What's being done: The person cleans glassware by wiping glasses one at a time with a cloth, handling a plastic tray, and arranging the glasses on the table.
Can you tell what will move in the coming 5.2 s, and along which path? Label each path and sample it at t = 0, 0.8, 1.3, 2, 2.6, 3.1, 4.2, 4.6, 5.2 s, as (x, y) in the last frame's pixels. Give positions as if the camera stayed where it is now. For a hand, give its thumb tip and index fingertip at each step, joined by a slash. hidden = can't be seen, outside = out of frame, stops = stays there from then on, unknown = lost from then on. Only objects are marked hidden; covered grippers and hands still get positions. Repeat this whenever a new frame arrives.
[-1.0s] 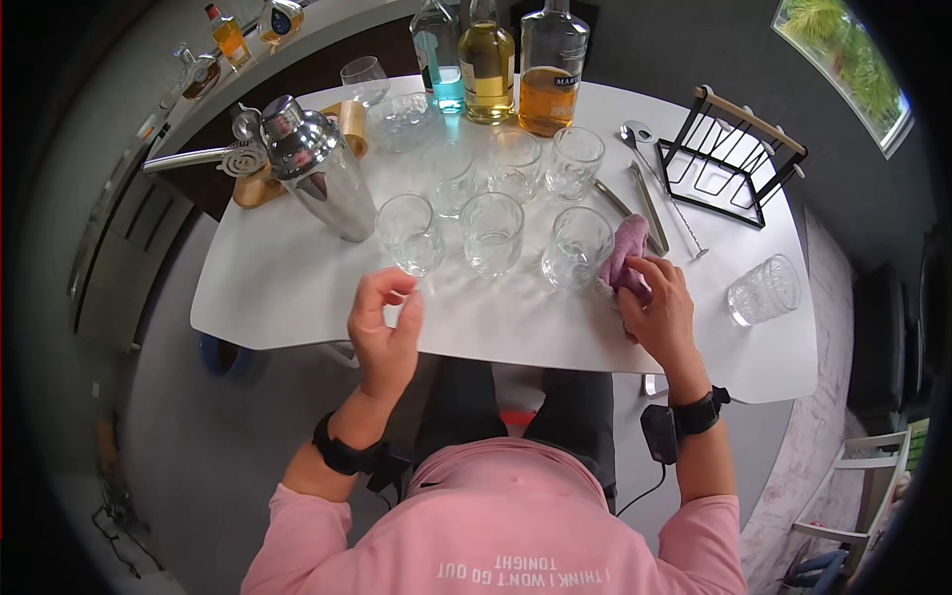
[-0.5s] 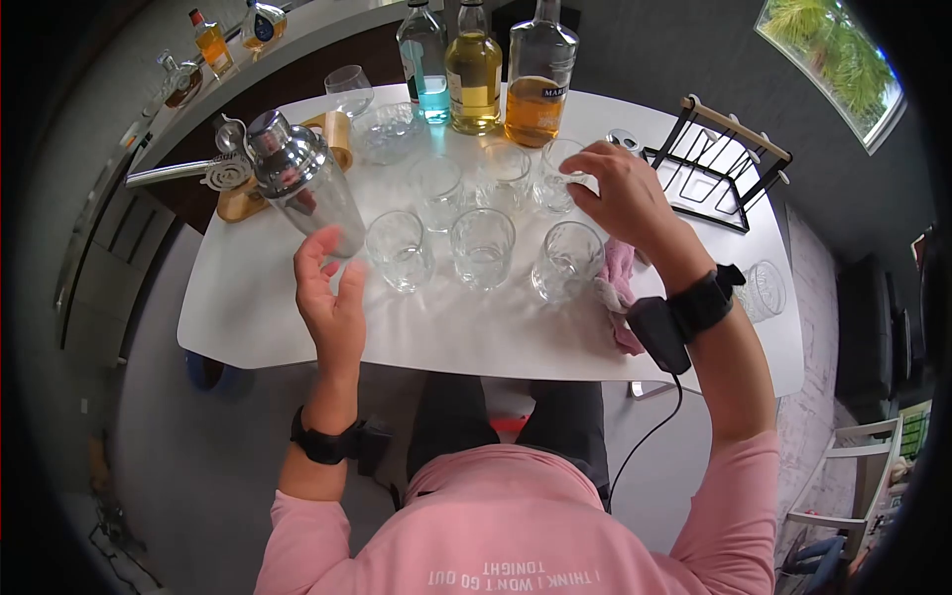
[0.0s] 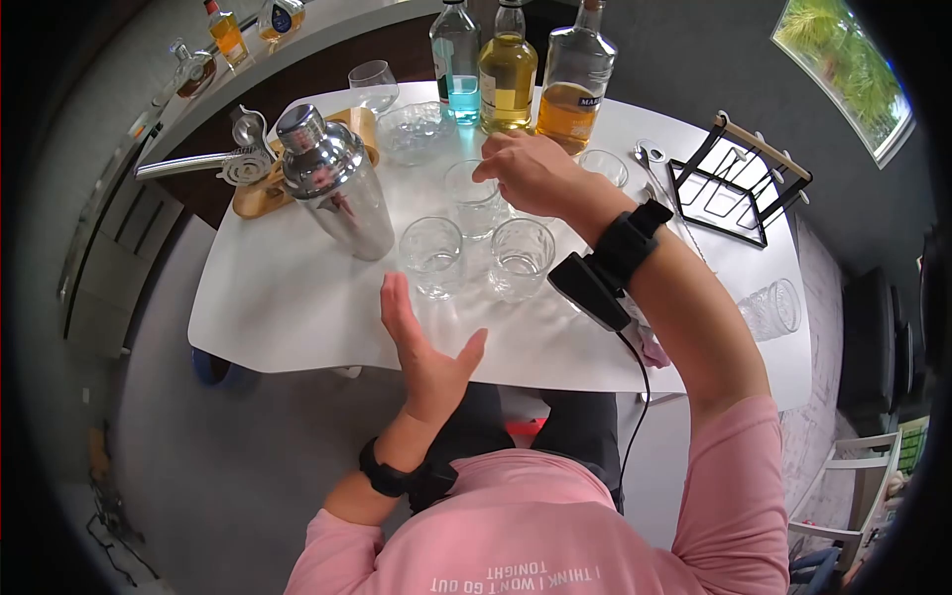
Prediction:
clear glass tumbler: (476, 198) (474, 195) (628, 120) (700, 300) (529, 344) (517, 342) (559, 338) (576, 346) (581, 362)
clear glass tumbler: (433, 256) (433, 256) (457, 224) (447, 211) stops
clear glass tumbler: (521, 257) (521, 257) (521, 257) (508, 235) (497, 217) stops
clear glass tumbler: (600, 275) (600, 275) (600, 275) (600, 275) (600, 275) (576, 260) (552, 238) stops
pink and gray cloth: (652, 345) (652, 345) (652, 345) (652, 345) (652, 345) hidden (590, 328) (579, 354) (595, 364)
left hand: (472, 330)/(396, 274) (471, 322)/(389, 272) (455, 259)/(414, 213) (538, 297)/(533, 252) (542, 391)/(528, 300) (532, 388)/(510, 304) (562, 369)/(561, 300) (563, 371)/(579, 309) (568, 386)/(581, 324)
right hand: (505, 182)/(480, 173) (486, 196)/(481, 187) (669, 139)/(676, 129) (728, 336)/(737, 328) (568, 391)/(566, 359) (592, 290)/(604, 228) (606, 353)/(590, 326) (588, 417)/(560, 358) (603, 405)/(575, 361)

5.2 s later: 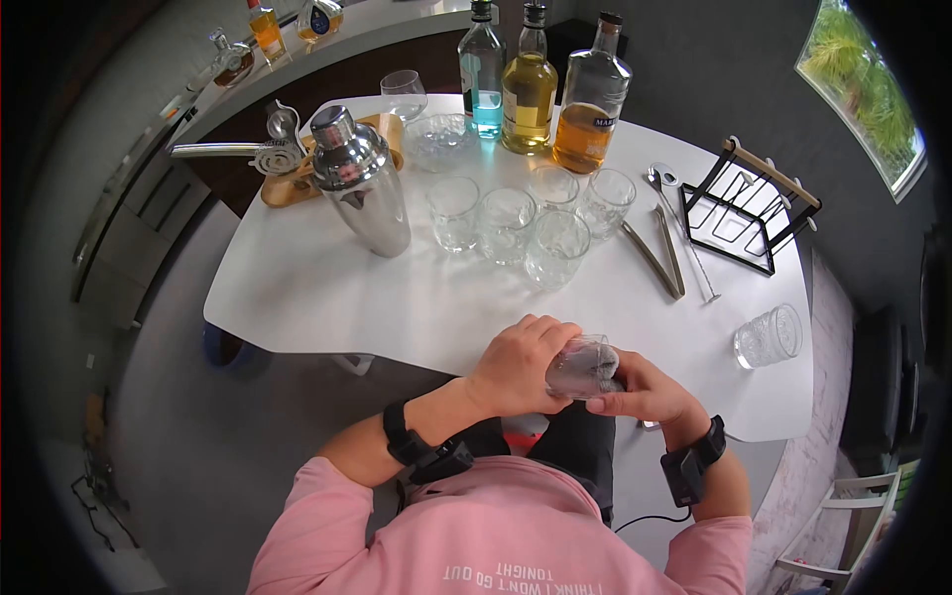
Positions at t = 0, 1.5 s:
clear glass tumbler: (576, 367) (560, 329)
pink and gray cloth: (586, 367) (603, 320)
left hand: (561, 390)/(578, 330) (593, 363)/(574, 306)
right hand: (590, 408)/(568, 364) (615, 341)/(612, 297)

